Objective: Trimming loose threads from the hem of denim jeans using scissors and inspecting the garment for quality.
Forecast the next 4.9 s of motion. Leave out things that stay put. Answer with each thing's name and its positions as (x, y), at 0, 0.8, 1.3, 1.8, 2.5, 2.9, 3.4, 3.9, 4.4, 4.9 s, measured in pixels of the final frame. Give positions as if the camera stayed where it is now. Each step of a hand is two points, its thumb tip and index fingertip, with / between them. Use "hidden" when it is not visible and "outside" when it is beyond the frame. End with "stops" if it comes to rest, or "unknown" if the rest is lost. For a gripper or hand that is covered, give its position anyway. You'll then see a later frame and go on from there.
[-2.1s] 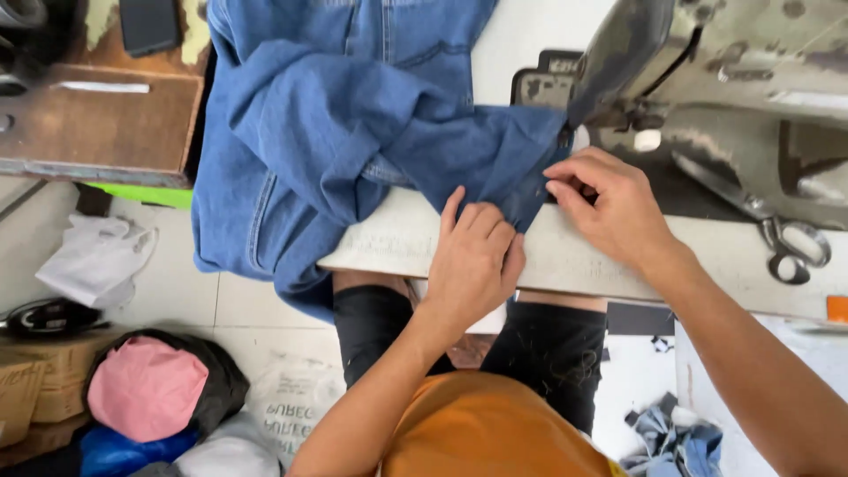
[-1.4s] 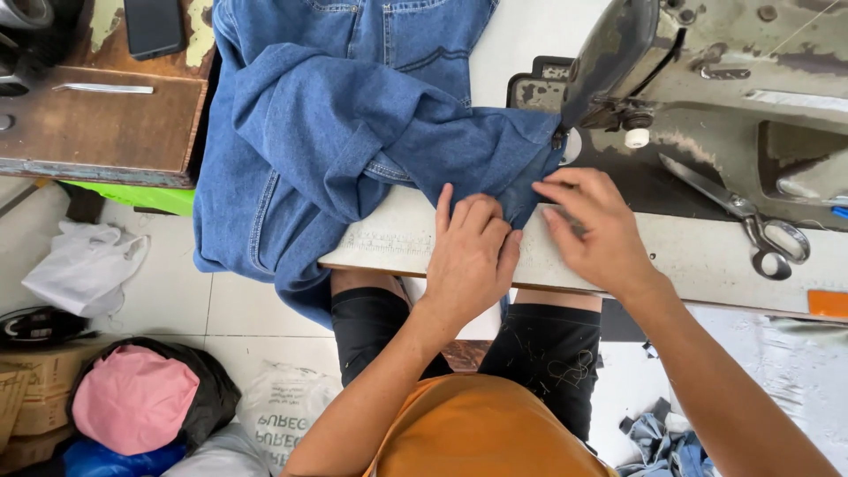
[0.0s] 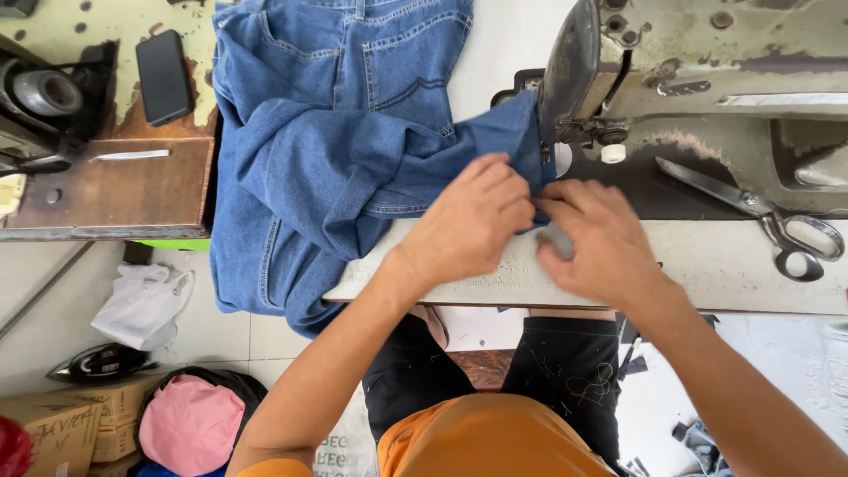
large metal tailor's scissors: (751, 201) (751, 201) (751, 201) (742, 198) (618, 207) (625, 236) (616, 252) (782, 222) stops
left hand: (527, 215)/(526, 216) (525, 245)/(513, 239) (524, 218)/(510, 221) (537, 186)/(524, 194) (528, 180)/(521, 189) (514, 180)/(516, 195) (507, 238)/(517, 251) (540, 254)/(543, 234) (519, 239)/(508, 252) (561, 237)/(541, 247)
right hand: (537, 233)/(540, 212) (553, 253)/(539, 242) (564, 288)/(566, 301) (675, 197)/(703, 151) (557, 192)/(575, 193) (553, 223)/(567, 235) (554, 229)/(567, 230) (657, 210)/(636, 194) (545, 225)/(533, 220) (545, 242)/(555, 243)

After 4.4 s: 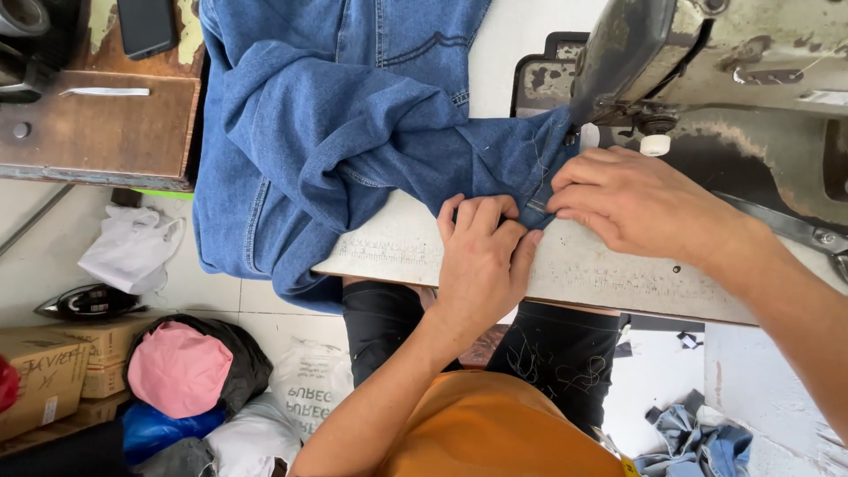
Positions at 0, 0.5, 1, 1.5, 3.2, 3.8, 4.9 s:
blue denim jeans: (339, 122) (342, 123) (347, 118) (344, 110) (343, 110) (346, 109) (350, 108)
left hand: (537, 231)/(522, 243) (586, 235)/(561, 242) (546, 213)/(544, 217) (550, 188)/(548, 191) (566, 148)/(553, 147) (565, 149)/(554, 149) (560, 141)/(556, 141)
right hand: (565, 215)/(552, 208) (563, 234)/(573, 235) (569, 231)/(561, 219) (570, 204)/(565, 197) unknown

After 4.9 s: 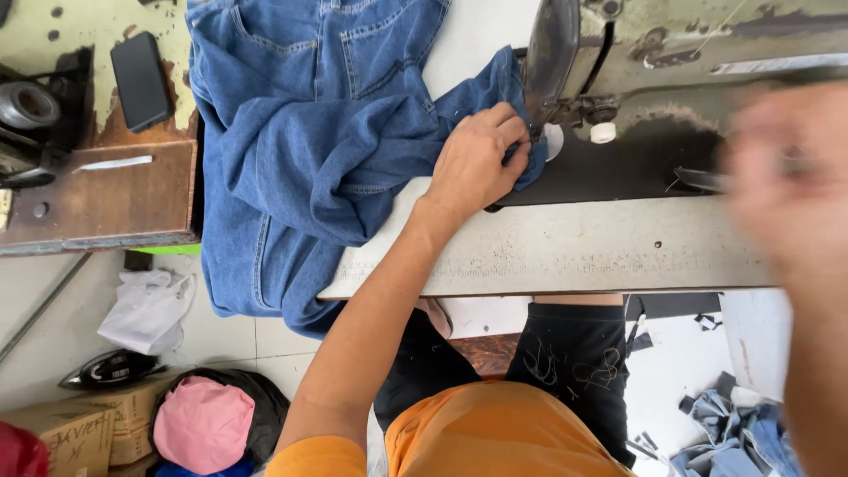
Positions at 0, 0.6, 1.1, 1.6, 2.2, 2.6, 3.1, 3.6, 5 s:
blue denim jeans: (331, 148) (326, 155) (322, 152) (309, 158) (314, 170) (323, 161) (325, 165) (331, 164) (331, 152)
left hand: (524, 148)/(520, 149) (519, 136)/(512, 127) (487, 129)/(491, 103) (402, 210)/(417, 180) (515, 231)/(497, 233) (511, 242)/(497, 256) (522, 204)/(519, 200) (535, 244)/(533, 218) (553, 280)/(541, 277)

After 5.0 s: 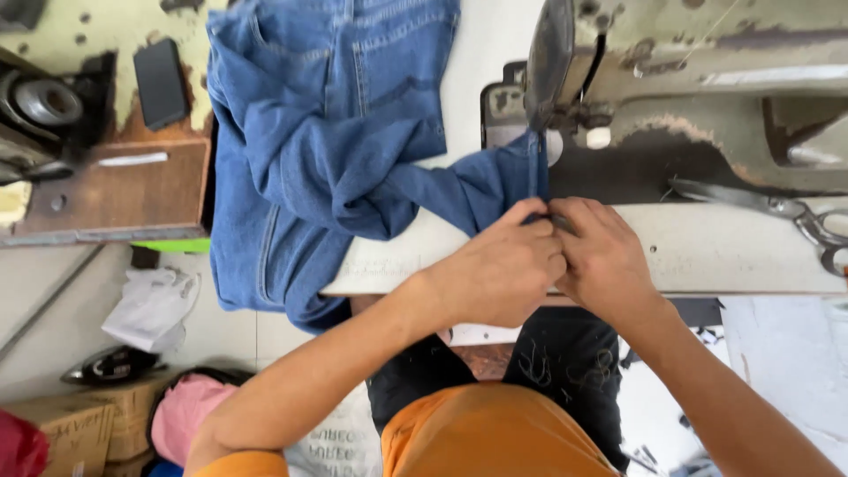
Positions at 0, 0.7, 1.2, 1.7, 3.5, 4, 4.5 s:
blue denim jeans: (338, 152) (338, 160) (338, 154) (338, 142) (339, 136) (320, 168) (307, 187)
large metal tailor's scissors: (782, 207) (782, 207) (782, 207) (782, 207) (782, 207) (755, 222) (514, 284)
left hand: (549, 281)/(537, 277) (526, 200)/(521, 199) (523, 178)/(515, 181) (525, 158)/(518, 163) (515, 162)/(511, 149) (464, 200)/(465, 206) (429, 245)/(430, 250)
right hand: (550, 244)/(546, 229) (536, 241)/(529, 224) (535, 217)/(526, 201) (534, 198)/(530, 178) outside (789, 269)/(792, 246) (563, 305)/(529, 346)

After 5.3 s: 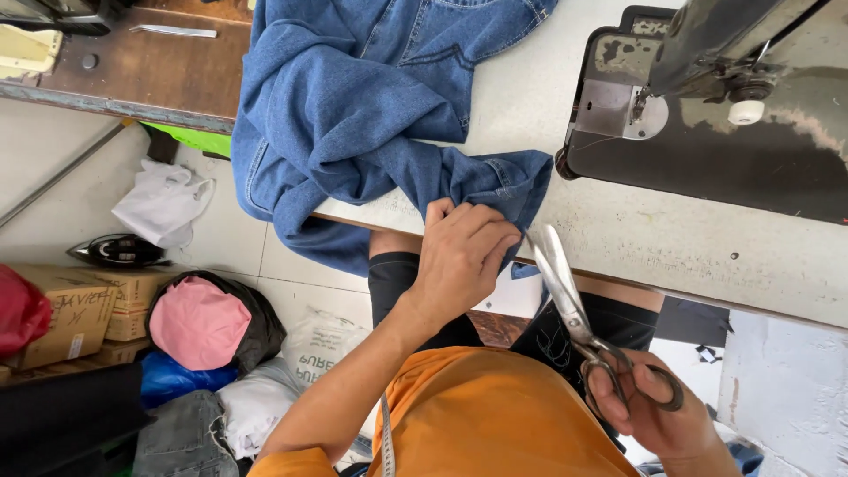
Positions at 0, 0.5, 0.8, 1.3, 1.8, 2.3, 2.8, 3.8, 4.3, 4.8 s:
blue denim jeans: (364, 117) (369, 115) (365, 118) (362, 127) (368, 126) (373, 130) (370, 130) (382, 126) stops
large metal tailor's scissors: (575, 319) (590, 313) (613, 300) (563, 347) (582, 321) (562, 341) (553, 341) (620, 326) (734, 270) (791, 189)
left hand: (510, 229)/(514, 235) (488, 251)/(498, 265) (448, 265)/(432, 285) (609, 183)/(580, 183) (518, 261)/(518, 259) (498, 247)/(502, 255) (495, 248)/(500, 258) (551, 321)/(499, 334) (570, 204)/(567, 214) (602, 277)/(592, 293)
right hand: (639, 368)/(598, 391) (640, 366)/(610, 384) (667, 358)/(681, 392) (595, 395)/(616, 418) (647, 363)/(608, 379) (626, 379)/(590, 402) (613, 380)/(584, 404) (669, 388)/(633, 398) (720, 330)/(714, 321) (770, 258)/(807, 236)

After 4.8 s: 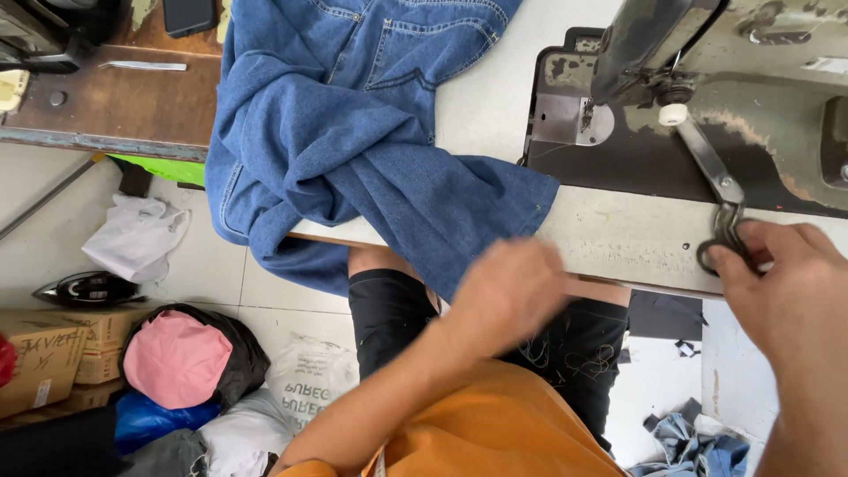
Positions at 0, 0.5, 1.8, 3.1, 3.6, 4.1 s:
blue denim jeans: (347, 143) (345, 144) (337, 147) (334, 156) (325, 150) (315, 138)
left hand: (562, 275)/(555, 291) (531, 209)/(530, 210) (513, 262)/(502, 245) (511, 355)/(477, 369) (450, 301)/(459, 275) (487, 280)/(494, 254)
right hand: (716, 248)/(745, 226) (545, 197)/(533, 213) (532, 219)/(527, 220) (493, 248)/(525, 285) (591, 190)/(496, 189) (517, 204)/(509, 202)

